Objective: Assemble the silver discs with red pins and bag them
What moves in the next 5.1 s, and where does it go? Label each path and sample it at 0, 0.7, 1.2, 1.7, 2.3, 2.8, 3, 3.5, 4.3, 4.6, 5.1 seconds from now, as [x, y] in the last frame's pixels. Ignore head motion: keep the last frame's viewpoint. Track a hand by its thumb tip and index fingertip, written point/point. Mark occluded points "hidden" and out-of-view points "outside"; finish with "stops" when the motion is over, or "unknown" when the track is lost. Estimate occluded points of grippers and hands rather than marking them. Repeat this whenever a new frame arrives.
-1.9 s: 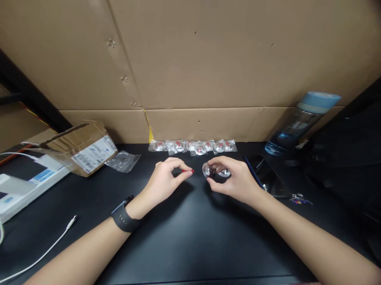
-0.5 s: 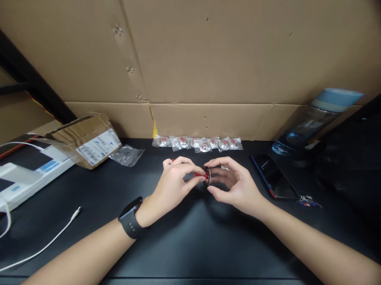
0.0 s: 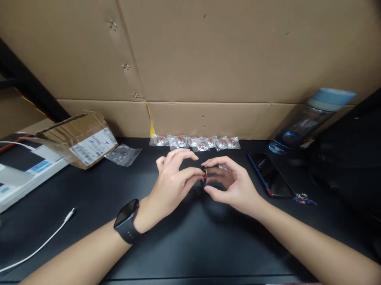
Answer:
silver disc: [205, 177] [209, 175] [206, 177] [211, 185] stops
silver disc: [228, 170] [228, 170] [228, 170] [228, 170] [228, 170] [227, 172] [228, 173] [228, 174] [209, 171] [207, 175] [207, 174]
red pin: [202, 177] [202, 174] [205, 176] [211, 184] stops
red pin: hidden hidden hidden [175, 160] [176, 161] [176, 162] [177, 162] [187, 164] [200, 172] [199, 170] [201, 173]
left hand: [199, 172]/[202, 175] [196, 173]/[200, 176] [198, 174]/[200, 177] [197, 190]/[213, 193] [193, 182]/[200, 178] [174, 163]/[173, 165] [176, 161]/[175, 163] [184, 164]/[186, 165] [201, 173]/[202, 174] [200, 172]/[202, 173] [198, 172]/[200, 174]
right hand: [207, 190]/[209, 169] [205, 189]/[210, 174] [209, 180]/[207, 184] [215, 183]/[215, 186] [220, 179]/[215, 173] [229, 177]/[220, 169] [230, 179]/[220, 170] [236, 180]/[221, 172] [209, 187]/[211, 163] [205, 192]/[209, 170] [203, 191]/[209, 173]

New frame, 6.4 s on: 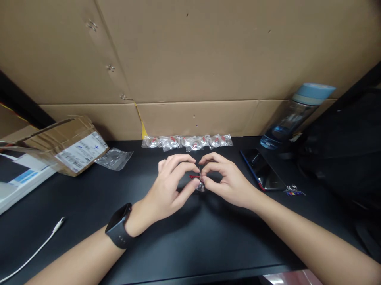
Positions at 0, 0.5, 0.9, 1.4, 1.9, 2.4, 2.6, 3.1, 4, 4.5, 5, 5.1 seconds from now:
silver disc: [201, 187] [201, 187] [201, 187] [201, 181] [205, 161] [207, 162] [204, 165] [196, 177] [194, 179] [200, 168] [206, 172] [207, 178]
silver disc: [199, 177] [194, 182] [189, 182] [186, 179] [187, 169] [189, 170] [189, 169] [193, 176] [193, 173] [199, 164] [206, 171] [206, 176]
red pin: hidden hidden hidden [203, 179] [209, 160] [213, 160] [210, 161] [200, 174] [198, 175] [207, 166] [209, 166] [209, 171]
red pin: [195, 177] [199, 181] [194, 180] [182, 175] [184, 165] [184, 167] [185, 168] [190, 175] [186, 176] [194, 166] hidden hidden
clear plastic bag: [115, 159] [115, 159] [115, 159] [115, 159] [115, 159] [115, 159] [115, 159] [115, 159] [115, 159] [142, 160] [188, 181] [187, 180]
left hand: [195, 179]/[198, 174] [196, 183]/[199, 178] [192, 179]/[194, 179] [182, 174]/[182, 180] [184, 167]/[185, 168] [186, 167]/[186, 168] [188, 168]/[186, 169] [191, 175]/[191, 176] [160, 152]/[164, 150] [133, 175]/[142, 160] [180, 208]/[196, 194] [183, 213]/[198, 196]
right hand: [204, 180]/[204, 183] [204, 182]/[204, 185] [204, 178]/[202, 181] [205, 177]/[204, 180] [210, 163]/[209, 166] [214, 160]/[212, 165] [210, 163]/[208, 168] [201, 177]/[200, 178] [194, 183]/[187, 169] [202, 174]/[196, 160] [211, 181]/[207, 170] [213, 186]/[207, 175]

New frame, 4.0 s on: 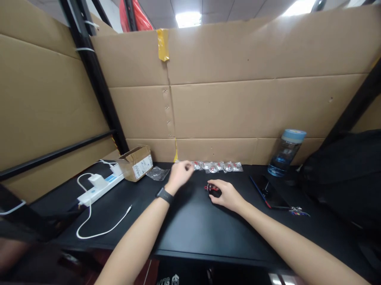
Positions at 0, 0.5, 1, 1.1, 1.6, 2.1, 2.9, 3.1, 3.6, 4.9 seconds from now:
silver disc: [213, 188] [217, 182] [221, 185] [222, 189] [225, 192] [218, 194] [210, 185] [210, 185] [210, 185] [182, 168]
silver disc: [211, 188] [216, 182] [221, 186] [221, 191] [224, 194] [217, 195] [210, 185] [210, 186] [210, 186] [182, 169]
red pin: [215, 189] [222, 183] [223, 183] [223, 186] [223, 189] [216, 191] [210, 184] hidden hidden hidden
red pin: [207, 188] [212, 181] hidden hidden hidden hidden hidden hidden hidden hidden
clear plastic bag: [157, 173] [175, 175] [208, 191] [208, 191] [212, 190] [211, 189] [208, 187] [208, 187] [210, 185] [182, 168]
left hand: [190, 169]/[191, 169] [169, 185]/[174, 176] [203, 210]/[214, 202] [205, 214]/[215, 204] [214, 214]/[221, 202] [212, 214]/[221, 203] [204, 210]/[217, 204] [204, 204]/[210, 202] [207, 189]/[206, 191] [180, 169]/[174, 174]
right hand: [212, 194]/[207, 183] [218, 188]/[214, 177] [225, 193]/[222, 185] [227, 196]/[222, 189] [226, 199]/[223, 192] [223, 197]/[220, 191] [214, 189]/[215, 183] [214, 194]/[211, 186] [218, 188]/[218, 190] [221, 189]/[217, 181]

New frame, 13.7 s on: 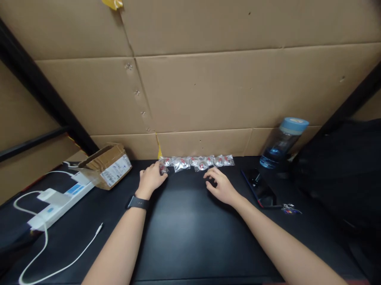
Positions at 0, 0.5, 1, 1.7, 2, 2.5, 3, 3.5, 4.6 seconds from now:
silver disc: [164, 169] [175, 175] [199, 191] [196, 185] [203, 195] [203, 199] [203, 199] [204, 200] [206, 202]
silver disc: [164, 169] [175, 175] [200, 192] [196, 186] [203, 196] [203, 200] [203, 200] [204, 201] [207, 203]
clear plastic bag: [164, 169] [180, 177] [201, 198] [200, 200] [197, 199] [166, 183] [132, 187] stops
clear plastic bag: [182, 164] [182, 164] [182, 164] [182, 164] [182, 164] [182, 164] [182, 164] [184, 172] [202, 190]
left hand: [164, 174]/[163, 167] [176, 171]/[176, 164] [197, 192]/[194, 172] [192, 180]/[193, 180] [195, 178]/[196, 176] [156, 164]/[159, 163] [171, 172]/[173, 161] [178, 169]/[182, 169] [201, 178]/[202, 177]
right hand: [207, 182]/[203, 179] [201, 191]/[199, 185] [206, 186]/[207, 178] [203, 191]/[204, 181] [202, 199]/[201, 186] [205, 201]/[202, 187] [202, 196]/[201, 191] [204, 195]/[201, 190] [206, 194]/[204, 180]

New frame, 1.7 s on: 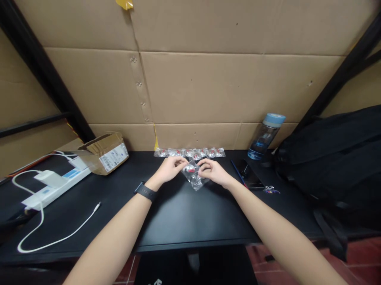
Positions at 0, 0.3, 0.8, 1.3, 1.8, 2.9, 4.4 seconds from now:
silver disc: [191, 169] [197, 178] [197, 182] [197, 183] [197, 184] [200, 186] [200, 186]
silver disc: [191, 170] [197, 179] [197, 183] [197, 184] [197, 185] [200, 187] [200, 187]
clear plastic bag: [195, 176] [192, 172] [164, 163] [133, 163] stops
clear plastic bag: [176, 152] [176, 152] [176, 152] [176, 152] [179, 161] [196, 173] [134, 162]
silver disc with red pin: hidden hidden hidden hidden hidden [197, 169] [185, 194]
silver disc with red pin: hidden hidden hidden hidden hidden [199, 169] [193, 184]
left hand: [187, 165]/[188, 166] [190, 162]/[191, 161] [154, 152]/[157, 151] [168, 161]/[170, 152] [175, 157]/[177, 159] [195, 161]/[196, 162] [162, 155]/[164, 150]
right hand: [197, 175]/[198, 167] [196, 181]/[195, 171] [199, 183]/[196, 173] [196, 180]/[195, 176] [198, 179]/[195, 175] [200, 177]/[198, 166] [202, 164]/[196, 153]

